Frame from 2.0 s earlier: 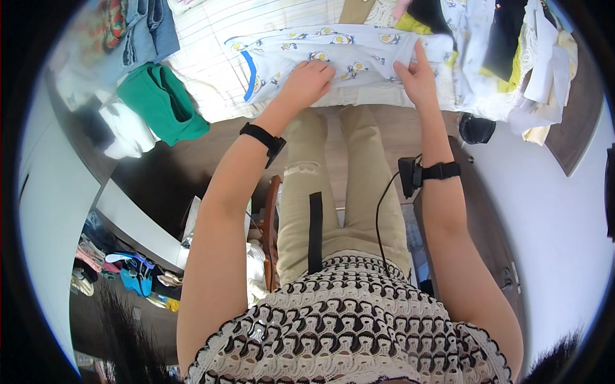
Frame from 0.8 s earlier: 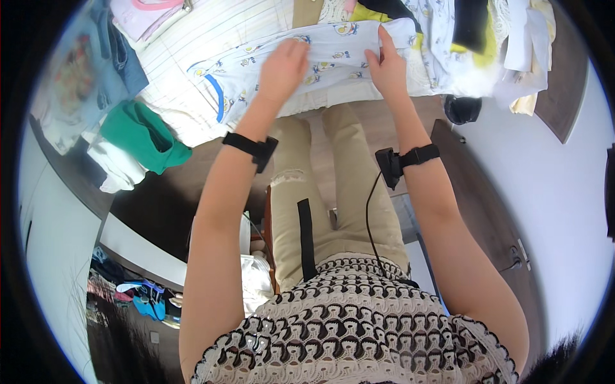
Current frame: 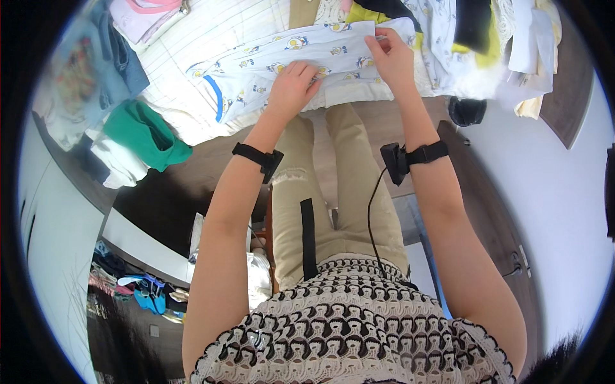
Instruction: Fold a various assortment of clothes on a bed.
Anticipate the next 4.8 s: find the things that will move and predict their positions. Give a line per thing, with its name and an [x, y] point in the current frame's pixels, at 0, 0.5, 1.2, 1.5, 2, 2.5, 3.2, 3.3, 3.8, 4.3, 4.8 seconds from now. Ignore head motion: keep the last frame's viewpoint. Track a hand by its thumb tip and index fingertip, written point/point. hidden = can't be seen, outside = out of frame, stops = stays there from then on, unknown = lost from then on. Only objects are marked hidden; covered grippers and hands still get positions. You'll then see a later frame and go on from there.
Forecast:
pale blue duck-print top with blue collar: [309, 56] [298, 64] [225, 91] [238, 83] [239, 81] [226, 91] [225, 89] [220, 91] [233, 86] [253, 78] [197, 101]
left hand: [317, 80]/[315, 76] [364, 58]/[355, 31] [275, 67]/[275, 58] [280, 73]/[278, 57] [276, 71]/[267, 60] [317, 65]/[291, 44] [329, 71]/[321, 57] [322, 76]/[313, 65] [303, 76]/[291, 69] [291, 60]/[275, 52] [238, 84]/[243, 74]
right hand: [368, 41]/[374, 35] [390, 48]/[407, 44] [286, 85]/[280, 61] [330, 41]/[333, 20] [323, 39]/[331, 25] [313, 54]/[321, 37] [307, 47]/[314, 35] [324, 42]/[328, 33] [311, 53]/[307, 51] [348, 45]/[361, 40] [246, 105]/[243, 93]

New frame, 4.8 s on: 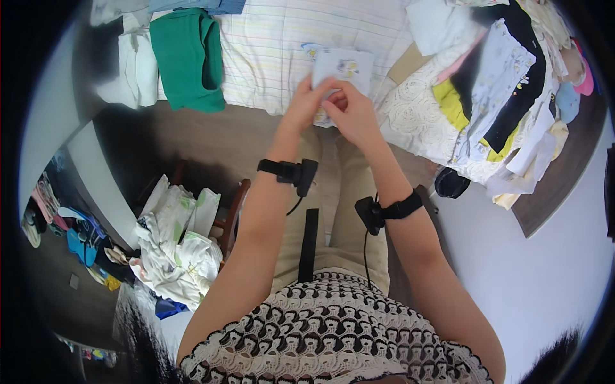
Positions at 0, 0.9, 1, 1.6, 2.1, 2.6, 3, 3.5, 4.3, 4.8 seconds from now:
pale blue duck-print top with blue collar: [338, 73] [267, 24] [261, 35] [248, 44] stops
pale blue duck-print pants: [498, 77] [498, 77] [498, 77] [498, 77] [502, 63] [429, 94] [447, 98] [477, 126] [582, 165] [500, 158]
left hand: [331, 78]/[332, 71] [248, 47]/[257, 37] [238, 56]/[244, 46] [230, 59]/[224, 53] [351, 80]/[354, 76] [392, 53]/[386, 38] [418, 46]/[432, 36] [413, 75]/[429, 61] unknown
right hand: [332, 101]/[335, 90] [269, 88]/[267, 66] [281, 94]/[281, 75] [311, 62]/[317, 56] [477, 95]/[479, 93] [458, 106]/[473, 98] [480, 104]/[488, 92] [500, 163]/[499, 149] [586, 251]/[600, 245] [558, 266]/[587, 214]

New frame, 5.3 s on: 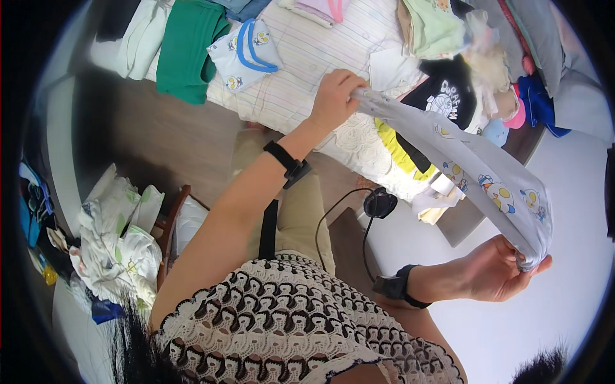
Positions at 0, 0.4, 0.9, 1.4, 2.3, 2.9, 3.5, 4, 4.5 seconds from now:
pale blue duck-print pants: [461, 158] [465, 145] [431, 141] [441, 183] [373, 126] [348, 115] [356, 123] [366, 130] [353, 128]
left hand: [356, 97]/[364, 87] [374, 87]/[367, 88] [313, 77]/[317, 76] [338, 126]/[333, 118] [267, 77]/[268, 75] [289, 86]/[285, 80] [285, 124]/[284, 111] [292, 152]/[291, 145] [307, 81]/[304, 69]
right hand: [534, 267]/[549, 258] [537, 283]/[553, 275] [525, 248]/[540, 232] [491, 272]/[509, 259] [435, 179]/[449, 168] [371, 110]/[370, 102] [375, 144]/[372, 141] [386, 151]/[384, 146] [378, 150]/[376, 147]

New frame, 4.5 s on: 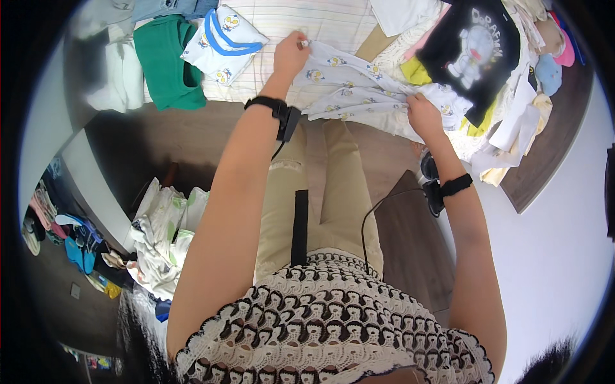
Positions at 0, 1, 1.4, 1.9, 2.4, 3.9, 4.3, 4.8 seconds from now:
pale blue duck-print pants: [375, 88] [388, 87] [387, 86] [389, 85] [369, 86] [318, 65] [369, 80] [364, 88]
left hand: [308, 47]/[301, 36] [339, 115]/[337, 110] [317, 97]/[318, 91] [308, 50]/[307, 46] [276, 79]/[274, 74] [235, 56]/[226, 64] [253, 59]/[255, 60] [261, 61]/[267, 59]
right hand: [413, 107]/[410, 104] [413, 109]/[411, 105] [418, 111]/[415, 104] [429, 110]/[426, 100] [414, 78]/[408, 72] [445, 181]/[450, 182] [428, 121]/[427, 118] [467, 123]/[469, 121]

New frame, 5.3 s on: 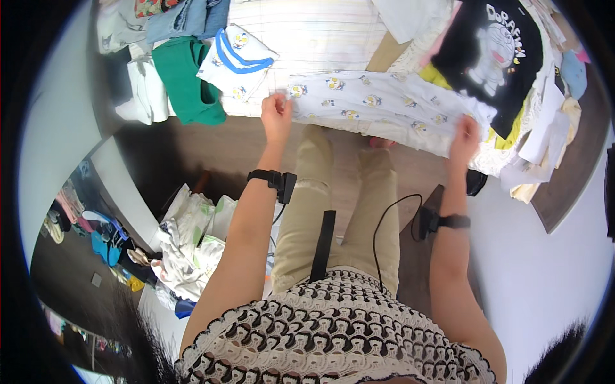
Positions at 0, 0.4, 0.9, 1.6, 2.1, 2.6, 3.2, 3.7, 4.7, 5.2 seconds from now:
pale blue duck-print pants: [380, 103] [380, 103] [386, 101] [362, 105] [351, 104] [354, 99] [374, 108] [384, 95] [228, 73] [228, 70]
left hand: [287, 101]/[281, 97] [289, 82]/[288, 80] [304, 86]/[288, 85] [316, 105]/[316, 95] [301, 105]/[295, 88] [309, 90]/[296, 85] [355, 101]/[344, 97] [386, 113]/[380, 103] [235, 87]/[227, 82] [228, 81]/[215, 77]
right hand: [459, 121]/[462, 117] [420, 76]/[422, 75] [401, 92]/[410, 81] [335, 85]/[312, 82] [367, 108]/[373, 93] [388, 111]/[394, 101] [402, 117]/[418, 112] [376, 126]/[394, 105] [244, 59]/[254, 40] [244, 73]/[255, 53]

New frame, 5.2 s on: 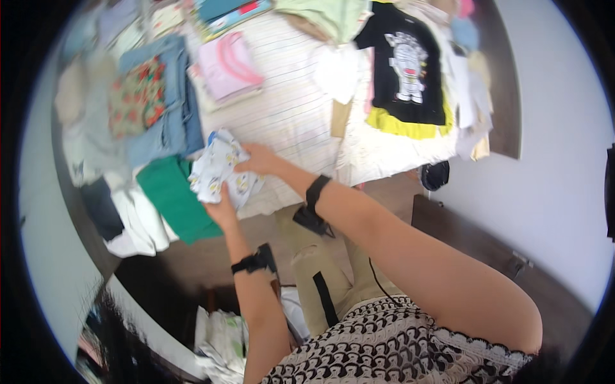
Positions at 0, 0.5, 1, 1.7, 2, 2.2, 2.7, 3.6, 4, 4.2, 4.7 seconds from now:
pale blue duck-print pants: [221, 173] [260, 157] stops
black Doraemon T-shirt: [406, 65] [418, 66] [439, 114] [487, 164] [503, 231] [485, 245] [468, 289] [474, 280] [461, 287] stops
left hand: [222, 183]/[207, 183] [259, 179]/[245, 168] [382, 104]/[388, 114] [433, 183]/[435, 171] [463, 226]/[459, 231] [478, 198]/[471, 202] [469, 233]/[465, 239] [482, 226]/[487, 224] [429, 255]/[425, 257] [423, 267]/[420, 272] [425, 274]/[416, 273]
right hand: [237, 171]/[236, 151] [378, 104]/[387, 94] [419, 188]/[418, 180] [514, 198]/[474, 186] [530, 262]/[500, 256] [518, 277]/[496, 267] [481, 305]/[479, 301] [486, 293]/[480, 301] [479, 292]/[478, 296] stops

